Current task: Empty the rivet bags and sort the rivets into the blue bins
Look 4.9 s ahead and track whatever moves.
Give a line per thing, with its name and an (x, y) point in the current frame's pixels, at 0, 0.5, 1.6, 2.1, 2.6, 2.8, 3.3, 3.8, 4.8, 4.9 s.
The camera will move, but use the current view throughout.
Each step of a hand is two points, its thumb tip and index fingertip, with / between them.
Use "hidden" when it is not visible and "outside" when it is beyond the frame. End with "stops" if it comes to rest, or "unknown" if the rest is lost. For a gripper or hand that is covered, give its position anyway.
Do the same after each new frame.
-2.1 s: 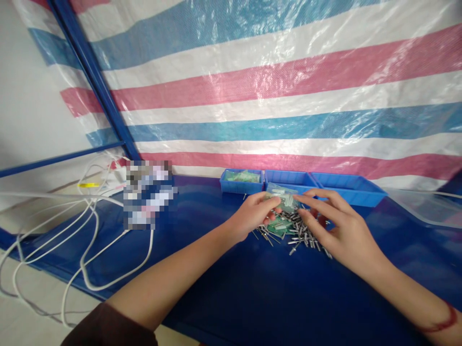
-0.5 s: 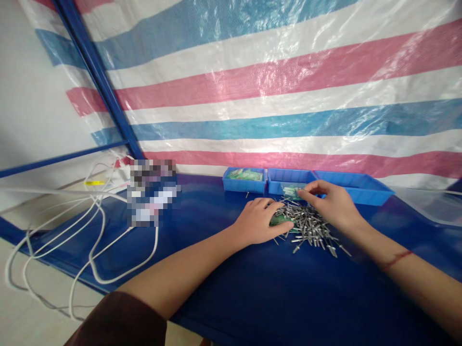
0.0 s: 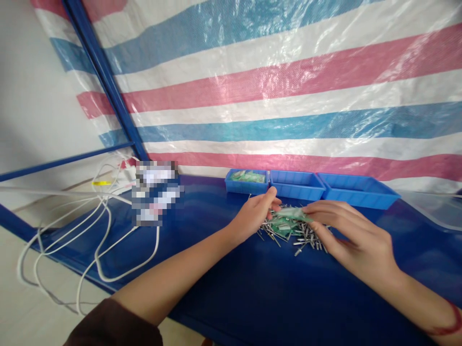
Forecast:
small green plastic bag: (290, 216) (286, 203) (293, 211) (294, 203) (252, 175) (257, 177) (250, 176) stops
small green plastic bag: hidden hidden hidden hidden (287, 223) (287, 223) (287, 223) (287, 223) (285, 214) (287, 212)
left hand: (274, 187)/(282, 206) (285, 200)/(282, 205) (297, 201)/(296, 219) (288, 204)/(289, 206) (244, 170)/(247, 167) (253, 176)/(250, 176) (284, 221)/(277, 207) (268, 239)/(266, 215) (291, 219)/(288, 217) (290, 218)/(288, 218)
right hand: (311, 224)/(305, 224) (314, 213)/(317, 211) (316, 221)/(299, 211) (314, 201)/(296, 221) (315, 198)/(303, 213) (315, 198)/(302, 215) (313, 198)/(302, 215) (308, 201)/(299, 220) (297, 214)/(290, 215) (293, 219)/(288, 216)

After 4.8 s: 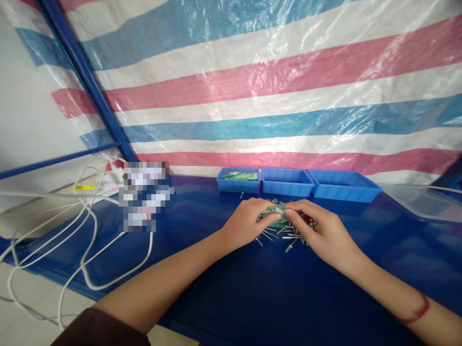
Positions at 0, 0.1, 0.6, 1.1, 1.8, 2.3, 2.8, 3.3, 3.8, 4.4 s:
small green plastic bag: (275, 212) (277, 210) (284, 207) (276, 203) (289, 215) (263, 189) (234, 170) (240, 175) stops
left hand: (281, 217)/(279, 215) (280, 216)/(279, 216) (269, 196)/(277, 220) (277, 206)/(276, 204) (267, 193)/(273, 220) (259, 189)/(252, 203) (231, 165)/(225, 161) (266, 200)/(266, 190) (268, 217)/(272, 211) (274, 216)/(273, 214)
right hand: (287, 212)/(280, 213) (283, 216)/(278, 214) (300, 218)/(293, 212) (297, 207)/(293, 219) (298, 219)/(286, 208) (297, 215)/(288, 200) (300, 214)/(291, 202) (287, 220)/(278, 212) (278, 227)/(269, 214) (280, 220)/(274, 221)

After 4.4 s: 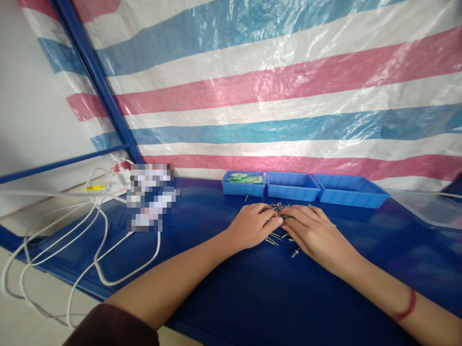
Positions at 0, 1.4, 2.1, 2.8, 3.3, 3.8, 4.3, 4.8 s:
small green plastic bag: hidden (290, 224) (292, 224) (250, 176) (241, 176) stops
pile of silver rivets: (279, 227) (279, 227) (279, 227) (279, 227) (279, 227) (279, 227) (305, 224) (285, 225)
left hand: (281, 220)/(279, 218) (282, 196)/(288, 223) (289, 223)/(298, 225) (246, 176)/(242, 165) (231, 178)/(233, 175) (234, 180)/(235, 176) (277, 251)/(276, 207) (286, 244)/(279, 206)
right hand: (286, 225)/(280, 225) (309, 228)/(296, 224) (308, 209)/(291, 213) (310, 211)/(310, 200) (316, 204)/(320, 195) (309, 206)/(307, 206) (313, 256)/(300, 205) (292, 245)/(284, 208)

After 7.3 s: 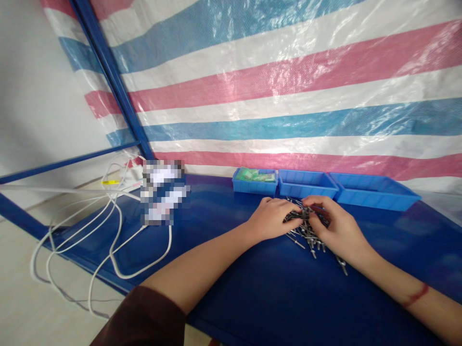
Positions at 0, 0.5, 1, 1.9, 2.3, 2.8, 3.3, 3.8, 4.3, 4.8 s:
left hand: (304, 222)/(302, 214) (299, 217)/(299, 206) (303, 248)/(305, 209) (293, 210)/(291, 211) (292, 212)/(292, 212) (290, 208)/(295, 208) (298, 222)/(292, 202) (289, 211)/(299, 201) (269, 200)/(275, 203) (270, 199)/(273, 200)
right hand: (309, 212)/(303, 204) (312, 227)/(306, 192) (301, 249)/(292, 202) (308, 215)/(299, 214) (306, 216)/(301, 216) (309, 215)/(299, 214) (302, 226)/(293, 216) (314, 214)/(301, 206) (323, 213)/(311, 211) (313, 215)/(305, 215)

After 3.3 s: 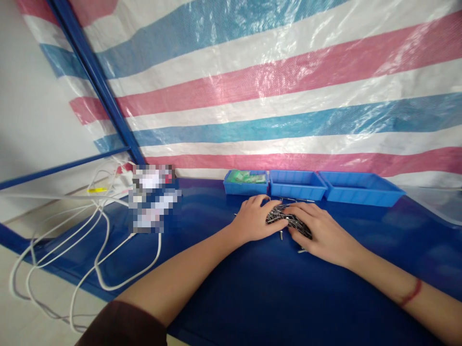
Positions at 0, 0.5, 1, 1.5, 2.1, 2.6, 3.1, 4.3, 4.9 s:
left hand: (287, 223)/(282, 203) (279, 212)/(288, 202) (259, 202)/(265, 205) (261, 201)/(264, 201) (295, 209)/(298, 209) (297, 213)/(298, 212) (296, 211)/(295, 209) (274, 215)/(273, 211) (272, 211)/(272, 211)
right hand: (291, 227)/(283, 217) (302, 215)/(289, 206) (311, 212)/(299, 212) (302, 215)/(293, 216) (297, 210)/(294, 205) (298, 211)/(298, 211) (302, 209)/(299, 206) (314, 185)/(312, 189) (312, 208)/(310, 214)

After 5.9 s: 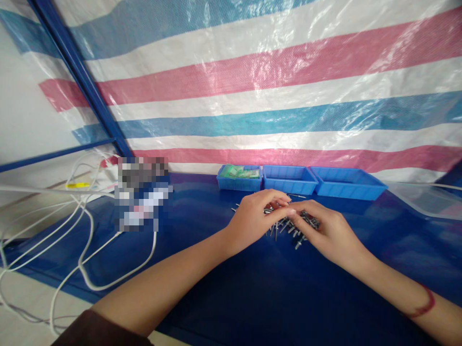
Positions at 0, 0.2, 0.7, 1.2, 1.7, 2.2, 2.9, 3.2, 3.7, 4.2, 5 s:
silver rivet: (292, 206) (291, 205) (293, 205) (294, 205) (296, 177) hidden hidden hidden hidden hidden hidden
left hand: (294, 211)/(291, 203) (293, 209)/(291, 208) (293, 209)/(294, 207) (288, 204)/(291, 205) (274, 212)/(272, 201) (269, 213)/(263, 209) (265, 208)/(265, 210) (266, 212)/(266, 212) (261, 203)/(270, 203) (267, 214)/(264, 209) (266, 210)/(263, 211)
right hand: (290, 214)/(283, 212) (291, 213)/(286, 210) (290, 212)/(285, 211) (298, 212)/(299, 207) (300, 177)/(305, 184) (288, 178)/(291, 182) (289, 214)/(288, 220) (289, 213)/(288, 220) (291, 214)/(290, 222) stops

